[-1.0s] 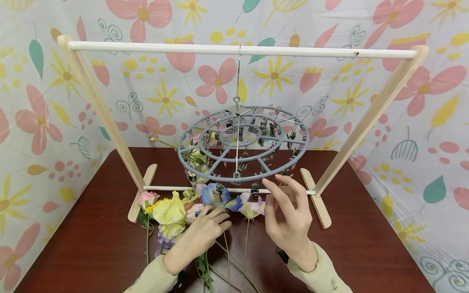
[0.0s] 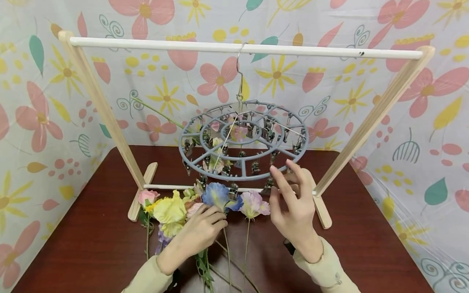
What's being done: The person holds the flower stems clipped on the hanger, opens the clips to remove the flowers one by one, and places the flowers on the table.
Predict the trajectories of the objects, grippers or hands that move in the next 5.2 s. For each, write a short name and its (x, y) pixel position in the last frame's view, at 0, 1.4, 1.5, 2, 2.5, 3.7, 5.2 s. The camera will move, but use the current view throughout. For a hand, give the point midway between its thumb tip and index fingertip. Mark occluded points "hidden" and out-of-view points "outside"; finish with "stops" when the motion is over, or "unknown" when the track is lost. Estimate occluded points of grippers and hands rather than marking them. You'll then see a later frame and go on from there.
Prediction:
round grey clip hanger: (243, 139) (243, 136) (244, 136) (242, 133) (236, 131) (240, 134) (237, 135)
pink multi-bloom flower sprig: (220, 145) (220, 145) (220, 145) (184, 175) (183, 177) (184, 183) (184, 188)
left hand: (232, 224) (225, 218) (222, 215) (200, 192) (199, 184) (214, 190) (222, 195)
right hand: (283, 178) (258, 187) (262, 184) (276, 175) (285, 168) (334, 155) (232, 193)

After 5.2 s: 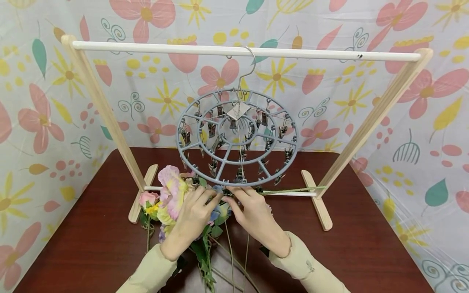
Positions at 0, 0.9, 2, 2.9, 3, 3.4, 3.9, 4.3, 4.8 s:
left hand: (223, 196) (223, 197) (220, 197) (220, 204) (218, 204) (217, 201) (214, 200) (213, 199) (214, 196)
right hand: (233, 194) (235, 192) (260, 193) (311, 181) (308, 180) (303, 168) (293, 167) stops

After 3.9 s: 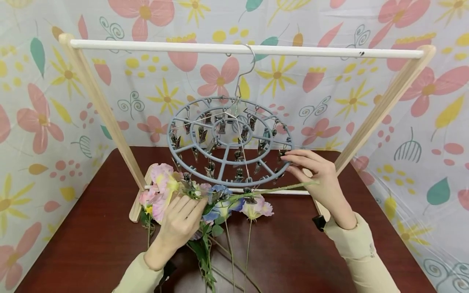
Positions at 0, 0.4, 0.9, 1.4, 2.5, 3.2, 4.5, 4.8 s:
round grey clip hanger: (230, 141) (234, 140) (231, 139) (233, 138) (232, 138) (230, 140) (239, 139) (239, 140)
pink multi-bloom flower sprig: (180, 189) (179, 188) (180, 187) (179, 189) (185, 196) (186, 190) hidden (195, 203)
left hand: (214, 200) (214, 198) (214, 196) (211, 201) (225, 205) (224, 195) unknown
right hand: (293, 166) (293, 166) (291, 167) (291, 167) (290, 168) (290, 170) (304, 157) (307, 153)

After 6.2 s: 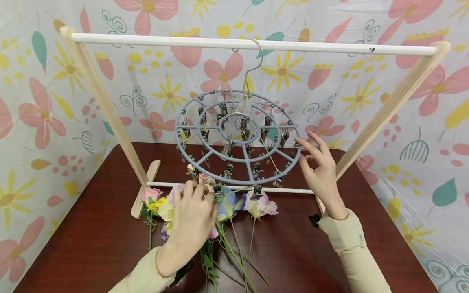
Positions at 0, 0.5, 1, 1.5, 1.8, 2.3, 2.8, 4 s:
left hand: (221, 199) (217, 205) (223, 206) (225, 208) (226, 207) (227, 207) (224, 207) (206, 210)
right hand: (308, 148) (311, 148) (264, 204) (232, 194) (228, 193) (229, 193) (234, 189) (257, 175)

